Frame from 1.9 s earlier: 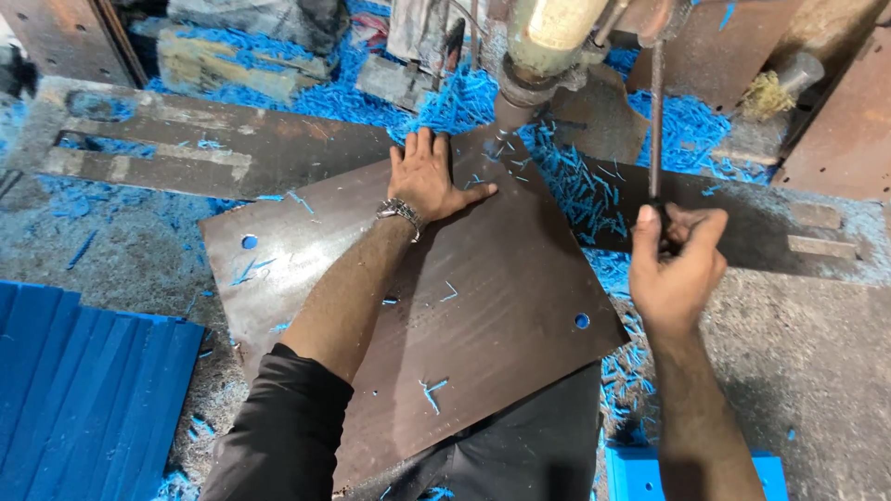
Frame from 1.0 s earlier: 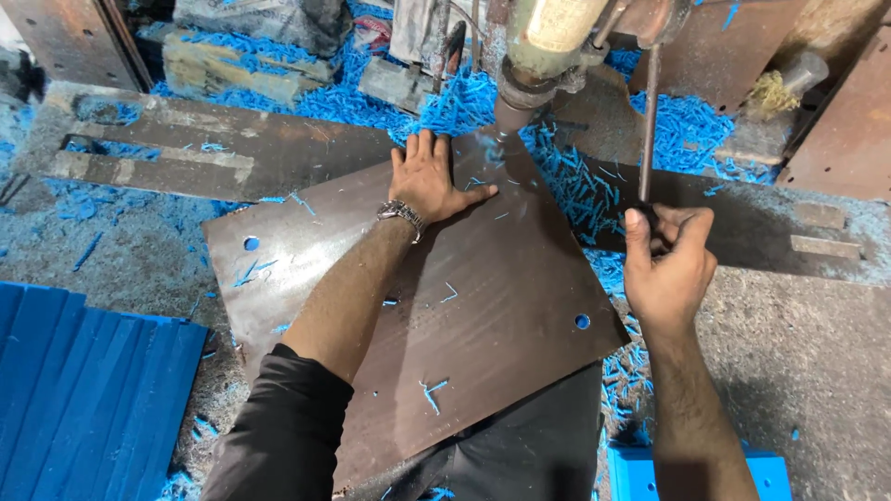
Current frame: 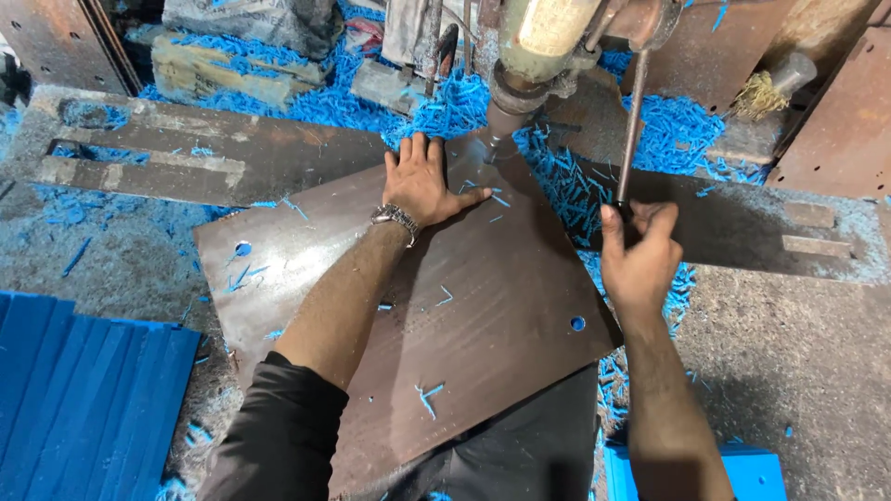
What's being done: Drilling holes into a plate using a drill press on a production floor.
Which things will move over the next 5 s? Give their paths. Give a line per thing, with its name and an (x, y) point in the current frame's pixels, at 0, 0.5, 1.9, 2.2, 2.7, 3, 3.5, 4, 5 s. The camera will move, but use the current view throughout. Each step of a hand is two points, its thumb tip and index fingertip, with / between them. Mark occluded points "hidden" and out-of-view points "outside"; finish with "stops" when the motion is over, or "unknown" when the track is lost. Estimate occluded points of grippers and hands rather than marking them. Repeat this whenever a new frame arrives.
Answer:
brown metal plate with corner holes: (409, 313) (409, 316) (407, 318) (406, 319) (405, 325) (405, 326) (403, 323) (406, 328) (408, 337)
drill press feed lever: (632, 128) (628, 126) (611, 114) (613, 114) (615, 111) (617, 110) (618, 103) (621, 100) (626, 97)
left hand: (484, 194)/(437, 141) (484, 195)/(436, 141) (482, 197)/(433, 144) (480, 196)/(432, 143) (483, 199)/(436, 145) (485, 201)/(437, 147) (488, 200)/(438, 147) (481, 202)/(437, 149) (490, 213)/(441, 153)
right hand: (606, 207)/(636, 210) (598, 199)/(630, 202) (576, 177)/(606, 174) (576, 174)/(604, 169) (579, 164)/(600, 160) (580, 159)/(603, 153) (581, 149)/(601, 145) (582, 138)/(603, 132) (591, 123)/(621, 111)

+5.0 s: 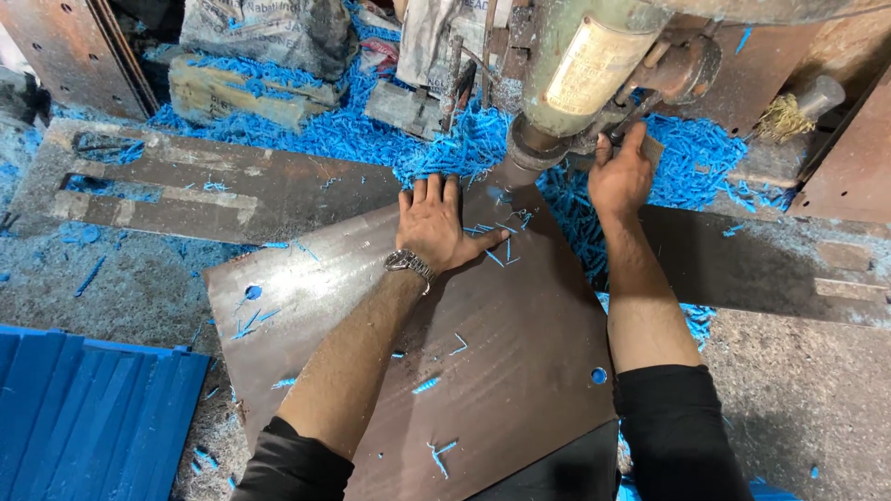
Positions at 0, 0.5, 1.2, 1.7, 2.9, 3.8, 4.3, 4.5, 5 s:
brown metal plate with corner holes: (422, 362) (421, 363) (423, 363) (427, 368) (420, 361) (424, 393) (426, 397) (443, 394) (402, 380)
drill press feed lever: (638, 111) (640, 108) (643, 96) (654, 98) (736, 141) (674, 178) stops
left hand: (503, 235)/(452, 176) (506, 235)/(451, 177) (500, 237)/(452, 180) (507, 242)/(453, 184) (503, 237)/(444, 180) (601, 357)/(577, 287) outside outside (265, 491)/(250, 452)
right hand: (603, 140)/(633, 128) (606, 134)/(639, 115) (612, 130)/(646, 92) (647, 89)/(622, 84) (798, 213)/(822, 211) (786, 343)/(727, 343) (641, 408)/(640, 391) (620, 414)/(637, 410) (540, 473)/(565, 482)

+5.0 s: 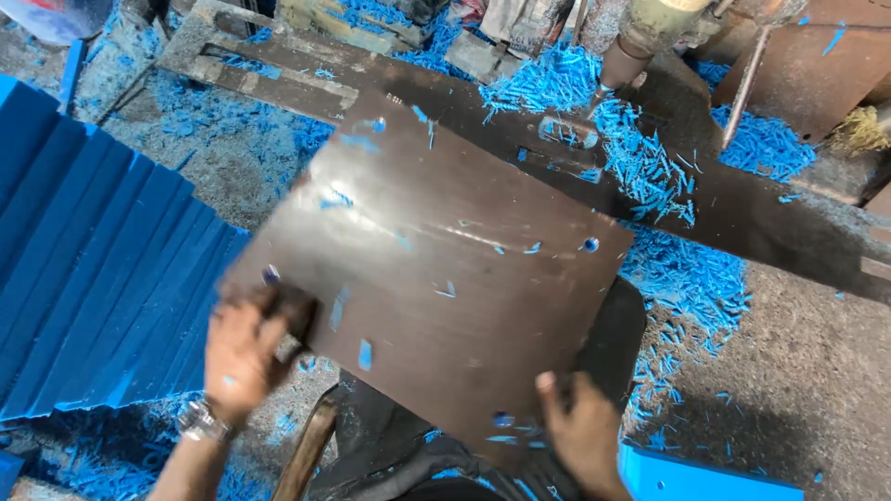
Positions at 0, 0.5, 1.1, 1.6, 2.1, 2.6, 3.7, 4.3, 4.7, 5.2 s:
brown metal plate with corner holes: (434, 276) (387, 257) (384, 258) (386, 250) (387, 258) (408, 297) (484, 262) (479, 278) (471, 280) (480, 270)
left hand: (302, 340)/(298, 299) (252, 225)/(242, 228) (251, 219)/(233, 227) (254, 214)/(235, 223) (263, 203)/(243, 223) (293, 224)/(285, 232) (379, 171)/(358, 177) (509, 141)/(467, 98) (612, 246)/(626, 211) (532, 150)/(501, 96)
right hand: (544, 383)/(564, 401) (515, 346)/(528, 322) (512, 189)/(518, 172) (519, 354)/(526, 302) (526, 357)/(530, 307) (538, 434)/(543, 384) (587, 406)/(600, 362) (573, 420)/(586, 384) (585, 418)/(582, 388) (576, 419)/(597, 376)

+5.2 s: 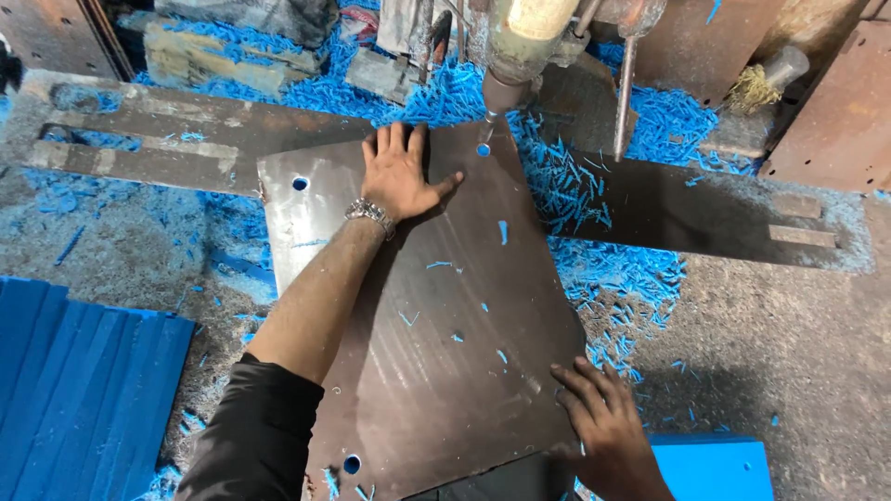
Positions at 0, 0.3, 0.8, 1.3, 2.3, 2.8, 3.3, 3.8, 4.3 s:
drill press feed lever: (625, 95) (625, 95) (625, 95) (625, 95) (625, 95) (625, 95) (652, 95) (680, 95) (665, 101)
left hand: (458, 176)/(417, 124) (456, 169)/(414, 119) (455, 162)/(410, 110) (468, 167)/(415, 118) (472, 172)/(423, 124) (478, 176)/(434, 129) (480, 176)/(433, 130) stops
right hand: (544, 446)/(558, 397) (555, 432)/(561, 382) (555, 429)/(562, 377) (551, 437)/(565, 387) (554, 443)/(563, 398) unknown

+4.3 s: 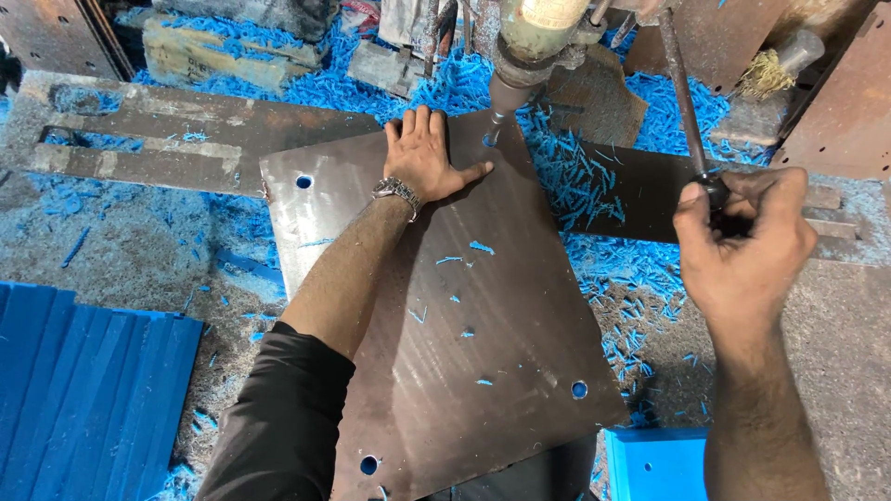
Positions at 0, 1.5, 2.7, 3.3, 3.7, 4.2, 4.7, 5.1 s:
drill press feed lever: (684, 95) (666, 103) (655, 110) (647, 112) (632, 114) (631, 107) (627, 109) (625, 111)
right hand: (696, 191)/(735, 190) (661, 201)/(694, 206) (647, 213)/(674, 212) (626, 208)/(663, 201) (612, 200)/(645, 197) (603, 195)/(634, 190) (594, 193)/(624, 189) (586, 191)/(616, 187)

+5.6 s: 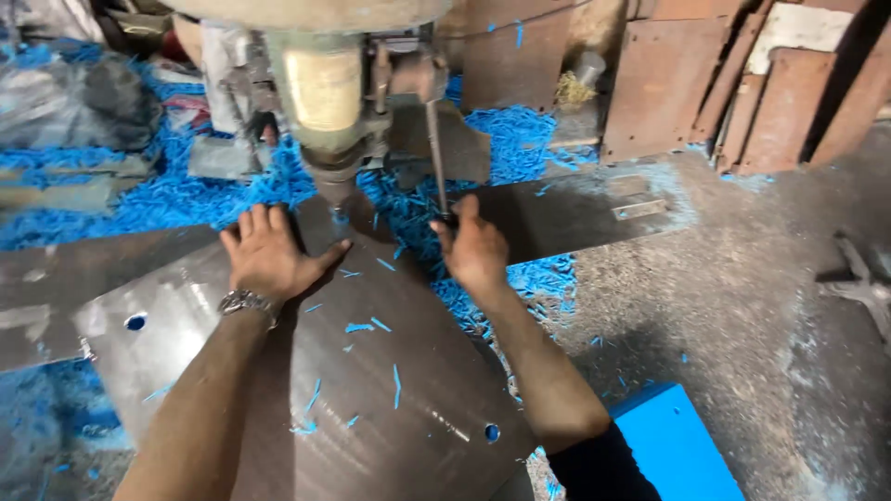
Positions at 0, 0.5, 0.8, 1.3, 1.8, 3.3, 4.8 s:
brown metal plate with corner holes: (317, 383) (318, 380) (316, 378) (321, 382) (333, 391) (333, 409) (328, 410)
drill press feed lever: (436, 153) (423, 148) (427, 149) (426, 142) (428, 135) (431, 115) (447, 108)
right hand: (434, 225)/(461, 211) (425, 209)/(447, 199) (425, 207)/(444, 197) (418, 197)/(440, 187) (415, 186)/(445, 168) (414, 144)/(439, 125) (461, 99)/(445, 101)

